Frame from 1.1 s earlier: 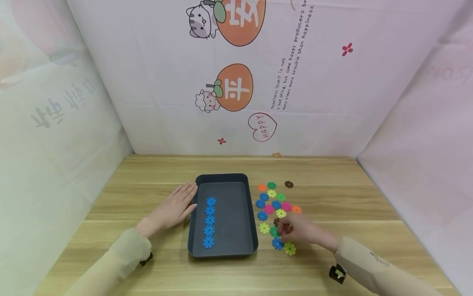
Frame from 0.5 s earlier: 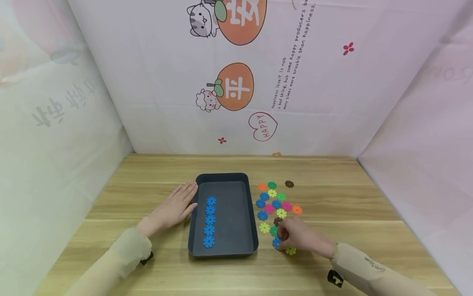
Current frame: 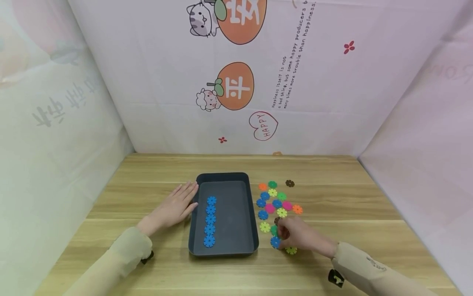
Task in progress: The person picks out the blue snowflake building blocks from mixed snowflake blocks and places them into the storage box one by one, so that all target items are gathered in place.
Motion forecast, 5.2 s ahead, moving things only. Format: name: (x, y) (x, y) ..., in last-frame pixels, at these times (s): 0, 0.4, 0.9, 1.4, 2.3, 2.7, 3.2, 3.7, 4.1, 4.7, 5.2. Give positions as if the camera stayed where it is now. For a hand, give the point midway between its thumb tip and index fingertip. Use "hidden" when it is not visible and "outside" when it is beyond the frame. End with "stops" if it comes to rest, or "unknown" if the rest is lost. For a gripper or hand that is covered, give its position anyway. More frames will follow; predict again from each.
blue snowflake block: (276, 243) (275, 243) (277, 239) (266, 218) (232, 236) (231, 238) stops
right hand: (283, 244) (281, 245) (282, 236) (273, 215) (237, 230) (237, 232) (250, 212) (281, 197) (280, 205) (282, 202) (281, 194)

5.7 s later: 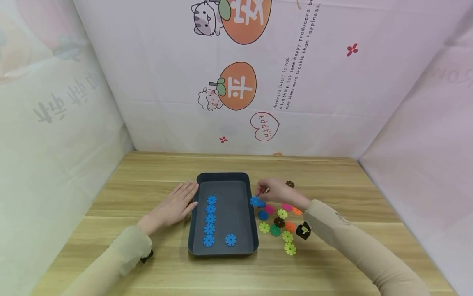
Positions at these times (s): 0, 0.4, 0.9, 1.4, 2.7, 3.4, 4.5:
blue snowflake block: (255, 201) (238, 216) (231, 225) (230, 227) stops
right hand: (263, 198) (245, 211) (236, 220) (237, 223) (271, 197) stops

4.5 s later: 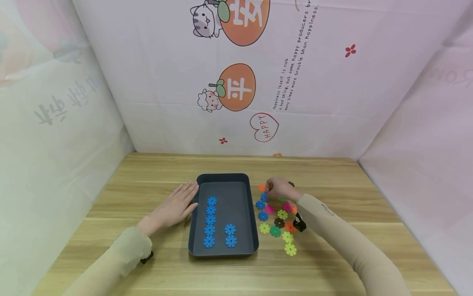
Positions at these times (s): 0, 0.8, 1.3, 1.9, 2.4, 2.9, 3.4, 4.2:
blue snowflake block: (265, 197) (247, 196) (232, 212) (229, 217) stops
right hand: (272, 196) (254, 193) (239, 209) (237, 213) (237, 213) (251, 201) (269, 212) (269, 216)

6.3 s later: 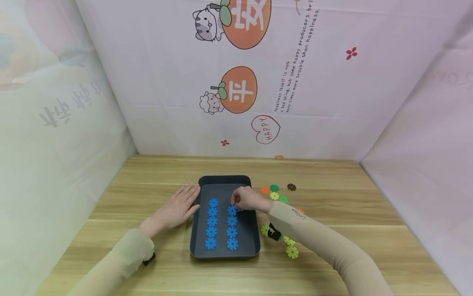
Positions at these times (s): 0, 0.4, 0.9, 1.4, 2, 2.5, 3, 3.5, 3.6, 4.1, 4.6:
blue snowflake block: (262, 208) (262, 208) (262, 208) (262, 207) (262, 207) (262, 204) (251, 188) (238, 196) (236, 197) (232, 201) (233, 202)
right hand: (239, 206) (241, 204) (261, 194) (268, 206) (267, 208) (270, 200) (259, 186) (244, 192) (243, 193) (240, 198) (240, 199)

